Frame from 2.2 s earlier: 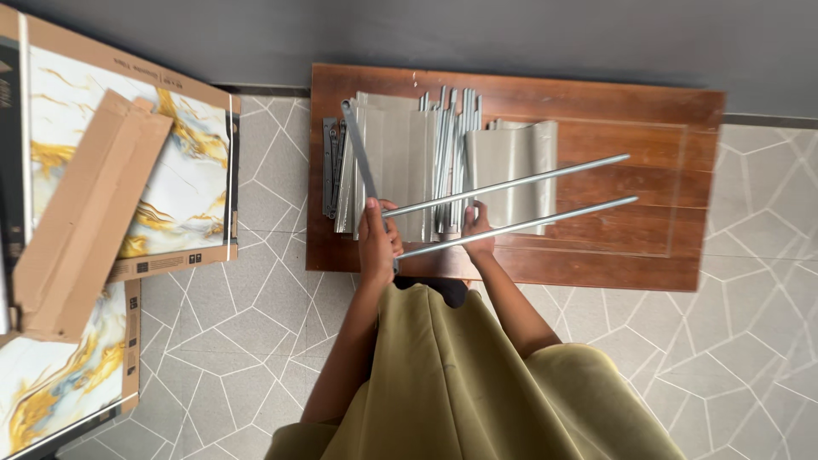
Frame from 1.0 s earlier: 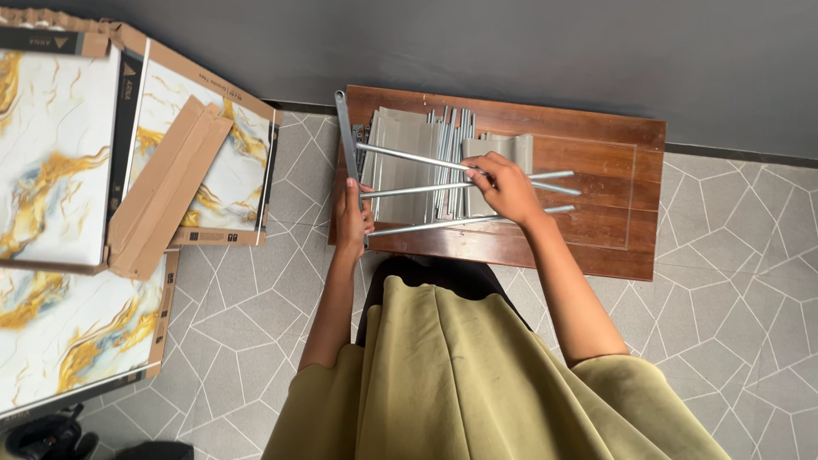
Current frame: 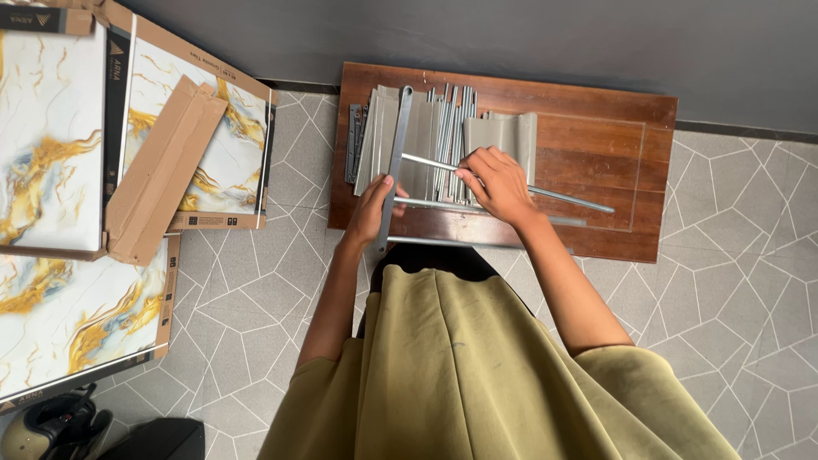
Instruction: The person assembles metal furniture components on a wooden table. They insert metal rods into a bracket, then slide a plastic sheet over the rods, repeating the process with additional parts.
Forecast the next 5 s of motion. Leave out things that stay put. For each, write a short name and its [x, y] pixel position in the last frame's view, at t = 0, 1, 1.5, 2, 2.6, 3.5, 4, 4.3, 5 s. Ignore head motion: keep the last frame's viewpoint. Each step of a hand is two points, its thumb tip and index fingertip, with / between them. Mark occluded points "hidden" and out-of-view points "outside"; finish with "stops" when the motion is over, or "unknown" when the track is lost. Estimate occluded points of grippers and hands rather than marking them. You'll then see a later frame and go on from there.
gray plastic bracket with fitted rods: [395, 166] [384, 163] [389, 172] [391, 169] [396, 168] [411, 166] [410, 166] [417, 166] [404, 166]
silver metal rod: [501, 181] [500, 177] [518, 177] [523, 169] [526, 180] [521, 189] [520, 198] [519, 213] [514, 194]
left hand: [387, 173]/[404, 194] [376, 156]/[401, 168] [379, 162]/[407, 171] [381, 157]/[407, 166] [389, 158]/[414, 169] [406, 153]/[424, 169] [405, 157]/[421, 173] [411, 159]/[428, 171] [400, 155]/[420, 163]
right hand: [458, 174]/[466, 170] [436, 177]/[441, 180] [425, 182]/[440, 179] [416, 176]/[428, 169] [418, 178]/[432, 175] [428, 175]/[439, 184] [422, 179]/[436, 179] [426, 177]/[433, 198] [419, 178]/[422, 177]

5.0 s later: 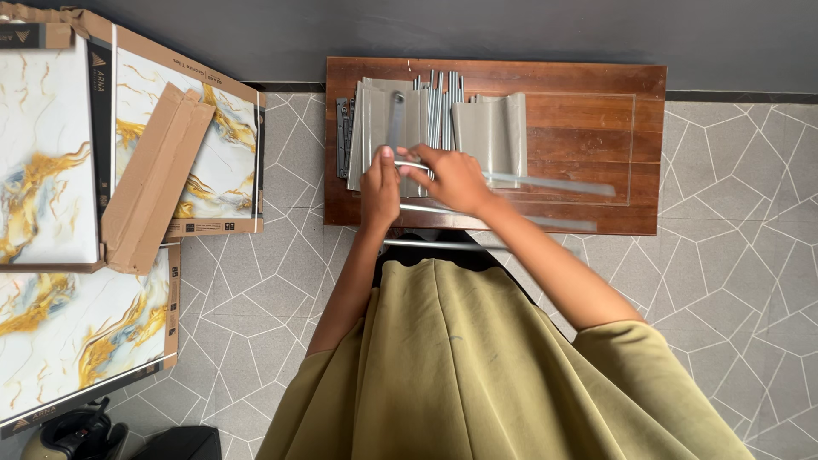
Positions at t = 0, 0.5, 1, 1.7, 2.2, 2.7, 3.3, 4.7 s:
gray plastic bracket with fitted rods: [391, 158] [384, 158] [350, 181] [356, 183] [353, 185] [342, 177] [343, 169] [369, 193]
silver metal rod: [504, 178] [510, 178] [451, 113] [445, 119] [436, 125] [428, 123] [414, 138] [488, 189]
silver metal rod: hidden hidden hidden [442, 152] [446, 152] [453, 156] [441, 203] [489, 159]
left hand: [385, 147]/[408, 154] [394, 150]/[395, 168] [345, 159]/[361, 169] [345, 168]/[360, 177] [341, 171]/[357, 182] [336, 158]/[351, 168] [338, 145]/[345, 149] [342, 148]/[369, 173]
right hand: [406, 168]/[410, 168] [399, 167]/[397, 178] [485, 158]/[483, 156] [437, 199]/[441, 201] [435, 198]/[448, 197] [454, 210]/[452, 195] [489, 213]/[481, 208] [438, 163]/[430, 151]

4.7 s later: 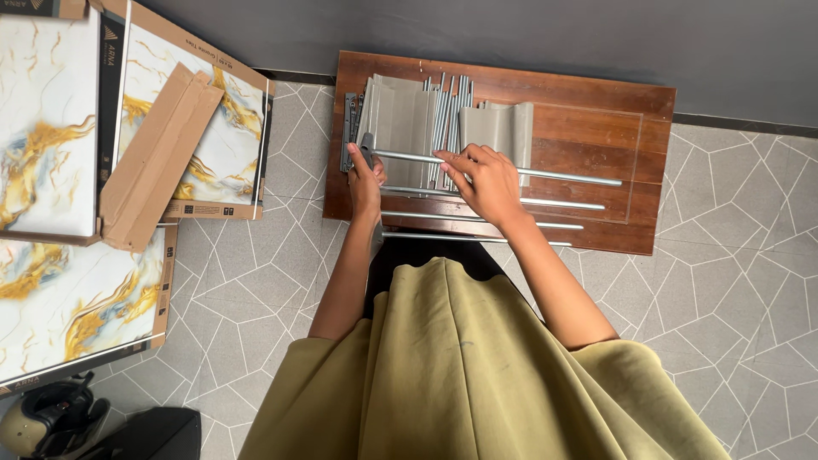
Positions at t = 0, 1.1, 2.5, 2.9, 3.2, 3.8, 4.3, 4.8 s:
gray plastic bracket with fitted rods: [372, 192] [382, 192] [390, 199] [394, 202] [392, 199] [389, 196] [393, 200] [455, 199]
silver metal rod: [492, 198] [499, 214] [507, 206] [511, 210] [511, 200] [492, 216] [504, 142] [546, 128]
silver metal rod: [496, 169] [512, 176] [514, 171] [515, 173] [518, 163] [503, 186] [485, 100] [516, 94]
left hand: [349, 144]/[374, 172] [370, 146]/[388, 176] [376, 154]/[394, 186] [380, 158]/[403, 189] [374, 151]/[403, 177] [381, 150]/[393, 182] [346, 148]/[375, 167] [407, 151]/[430, 157]
right hand: [444, 168]/[438, 156] [428, 169]/[432, 165] [403, 165]/[418, 171] [403, 168]/[413, 176] [395, 163]/[412, 163] [404, 168]/[411, 167] [494, 168]/[507, 165] [554, 169]/[551, 175]

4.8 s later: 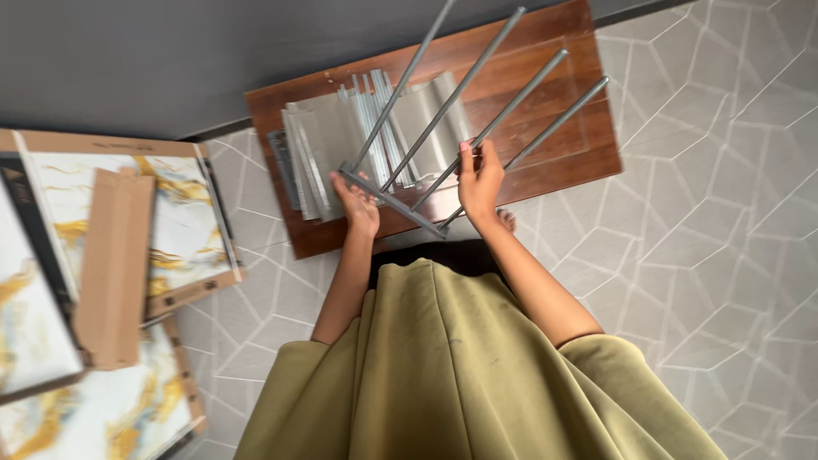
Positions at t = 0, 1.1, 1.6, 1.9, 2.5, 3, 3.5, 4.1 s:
gray plastic bracket with fitted rods: [394, 203] [515, 151] [512, 148] [511, 150] [510, 142] [506, 146] [481, 176] [454, 221]
silver metal rod: [450, 101] [513, 156] [509, 153] [509, 154] [515, 151] [520, 146] [480, 133] [429, 155]
silver metal rod: [404, 82] [487, 158] [483, 156] [483, 156] [487, 148] [488, 149] [445, 136] [402, 167]
left hand: [329, 176]/[357, 171] [491, 153]/[490, 147] [492, 150]/[484, 138] [493, 155]/[482, 144] [494, 158]/[472, 143] [498, 152]/[493, 144] [452, 159]/[442, 150] [374, 197]/[374, 192]
right hand: [464, 144]/[465, 150] [541, 145]/[540, 144] [534, 147]/[537, 138] [533, 152]/[539, 138] [524, 168]/[535, 158] [517, 141]/[516, 140] [476, 131]/[476, 132] [421, 149]/[428, 148]

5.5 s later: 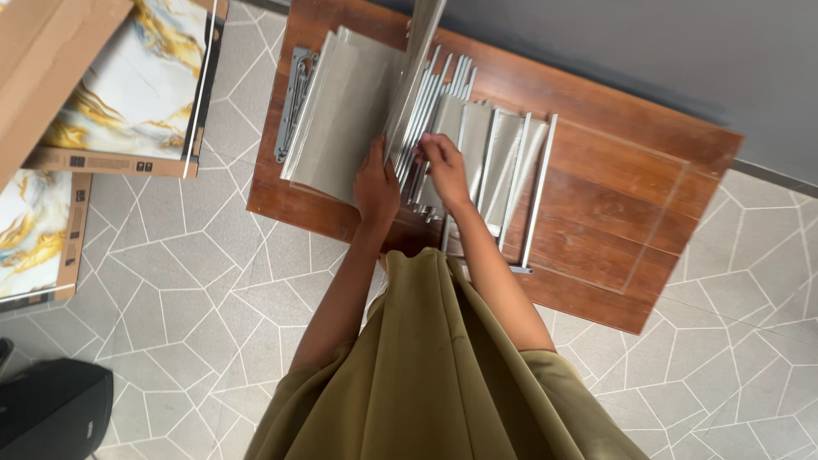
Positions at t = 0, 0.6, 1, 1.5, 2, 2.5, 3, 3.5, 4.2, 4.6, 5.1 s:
gray plastic bracket with fitted rods: [483, 262] [483, 262] [476, 275] [495, 273] [518, 271] [561, 289] [560, 287] [562, 285] [562, 288] [502, 288] [525, 286]
silver metal rod: [486, 172] [486, 172] [476, 207] [480, 187] hidden hidden hidden hidden hidden hidden hidden
silver metal rod: [449, 220] [443, 230] [440, 236] [442, 223] [467, 245] [508, 278] [501, 269] [499, 274] [492, 268] [467, 278] [461, 283]
gray plastic sheet: [412, 74] [481, 92] [482, 83] [475, 77] [569, 88] [610, 116] [593, 135] [578, 136] [627, 159] [684, 192] [539, 205]
left hand: [388, 157]/[381, 130] [482, 157]/[468, 153] [504, 157]/[481, 150] [503, 137]/[487, 131] [604, 182]/[576, 151] [650, 215]/[623, 185] [637, 216]/[615, 193] [629, 214]/[602, 187] [642, 259]/[628, 236] [594, 279]/[590, 255] [498, 299]/[479, 276]
right hand: [428, 143]/[421, 144] [525, 205]/[504, 191] [538, 193]/[535, 187] [538, 188]/[541, 187] [584, 247]/[583, 247] [619, 267]/[617, 260] [618, 264]/[614, 263] [617, 264]/[611, 262] [606, 263]/[609, 250] [596, 273]/[603, 256] [571, 266]/[582, 267]

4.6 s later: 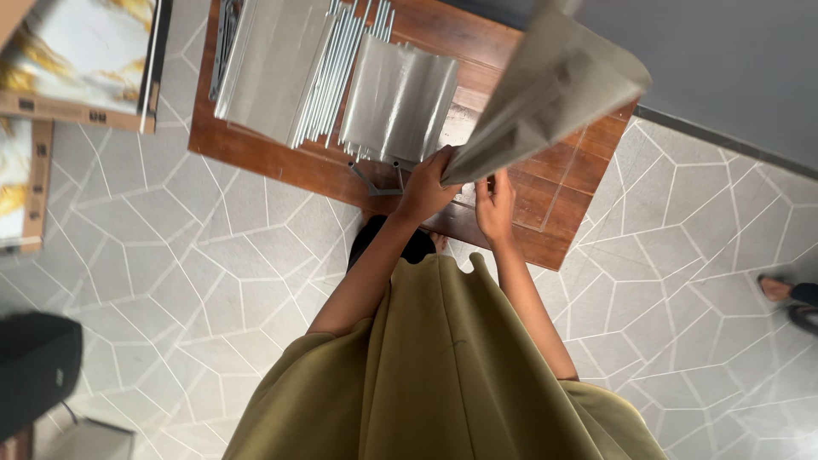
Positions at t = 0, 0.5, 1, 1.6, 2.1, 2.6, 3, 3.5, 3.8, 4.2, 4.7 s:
gray plastic bracket with fitted rods: [399, 193] [422, 195] [401, 205] [370, 217] [377, 218] [385, 216] [375, 216] [375, 215] [380, 216] [379, 216] [373, 218]
silver metal rod: [362, 178] [359, 183] [356, 188] [358, 205] [365, 205] [356, 204] [358, 202] [359, 203] [363, 206] [362, 208] hidden
gray plastic sheet: [547, 96] [426, 115] [440, 162] [444, 182] [448, 170] [470, 125] [450, 97] [450, 96] [448, 100] [439, 93] [422, 105]
left hand: [467, 172]/[462, 149] [383, 191]/[368, 171] [376, 194]/[364, 184] [373, 224]/[367, 212] [381, 218]/[374, 206] [390, 216]/[379, 213] [368, 205]/[365, 193] [372, 207]/[368, 195] [377, 207]/[372, 198] stops
right hand: [479, 176]/[485, 160] [460, 172]/[472, 175] [445, 202]/[459, 204] [365, 214]/[354, 208] [375, 214]/[367, 205] [371, 191]/[369, 186] [361, 195]/[364, 189] [360, 203]/[365, 193] [358, 205]/[362, 196] [354, 206]/[358, 196] [350, 212]/[348, 205]

